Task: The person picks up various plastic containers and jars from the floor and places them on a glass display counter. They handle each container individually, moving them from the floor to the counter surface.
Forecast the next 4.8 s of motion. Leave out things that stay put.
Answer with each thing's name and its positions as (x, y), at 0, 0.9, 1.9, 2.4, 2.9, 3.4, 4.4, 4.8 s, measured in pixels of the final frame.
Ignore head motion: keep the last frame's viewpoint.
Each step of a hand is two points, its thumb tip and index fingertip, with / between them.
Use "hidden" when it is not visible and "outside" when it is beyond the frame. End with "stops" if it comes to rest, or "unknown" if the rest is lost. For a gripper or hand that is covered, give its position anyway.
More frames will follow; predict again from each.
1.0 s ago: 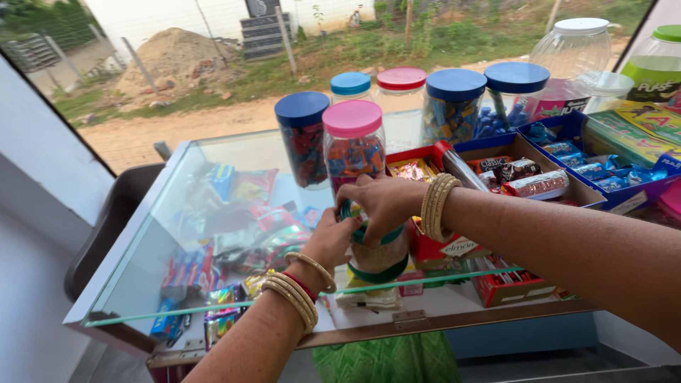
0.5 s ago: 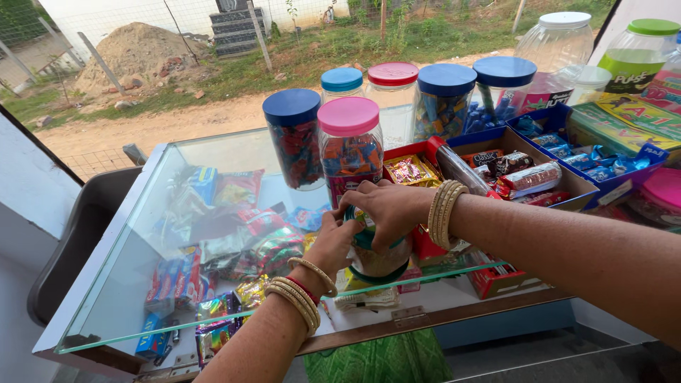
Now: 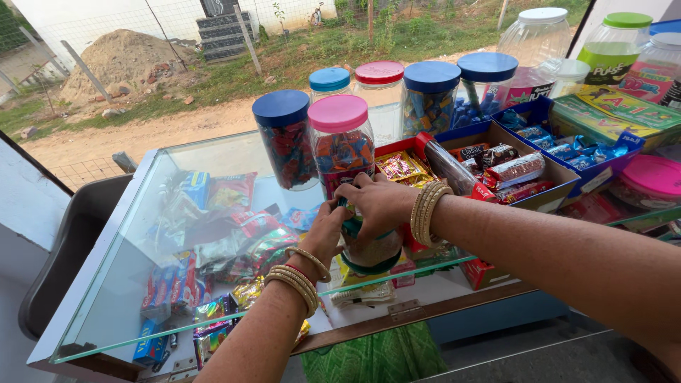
left hand: (346, 210)/(343, 201) (358, 223)/(333, 199) (320, 350)/(297, 331) outside outside outside unknown
right hand: (359, 254)/(338, 196) (366, 249)/(338, 203) outside/(304, 357) outside outside outside unknown

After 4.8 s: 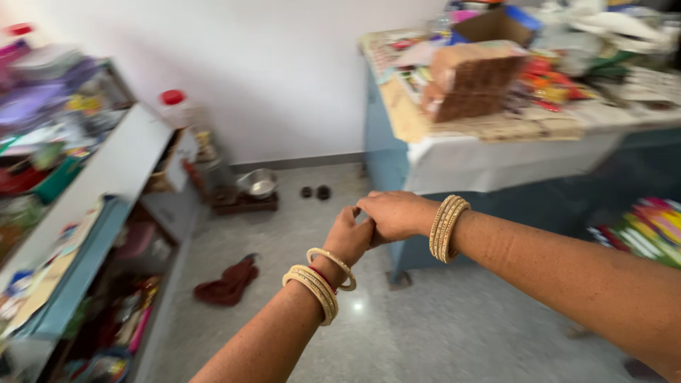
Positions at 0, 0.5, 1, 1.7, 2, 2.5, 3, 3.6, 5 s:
left hand: (373, 217)/(359, 208) (545, 256)/(523, 237) (608, 244)/(582, 227) (656, 207)/(623, 202) (659, 207)/(628, 202) (623, 214)/(641, 216) (631, 199)/(634, 212) (643, 201)/(647, 215) outside
right hand: (366, 250)/(364, 214) (534, 283)/(534, 248) (603, 272)/(597, 236) (637, 234)/(639, 205) (639, 238)/(642, 210) (633, 227)/(614, 198) (636, 218)/(630, 194) (645, 222)/(633, 199) outside

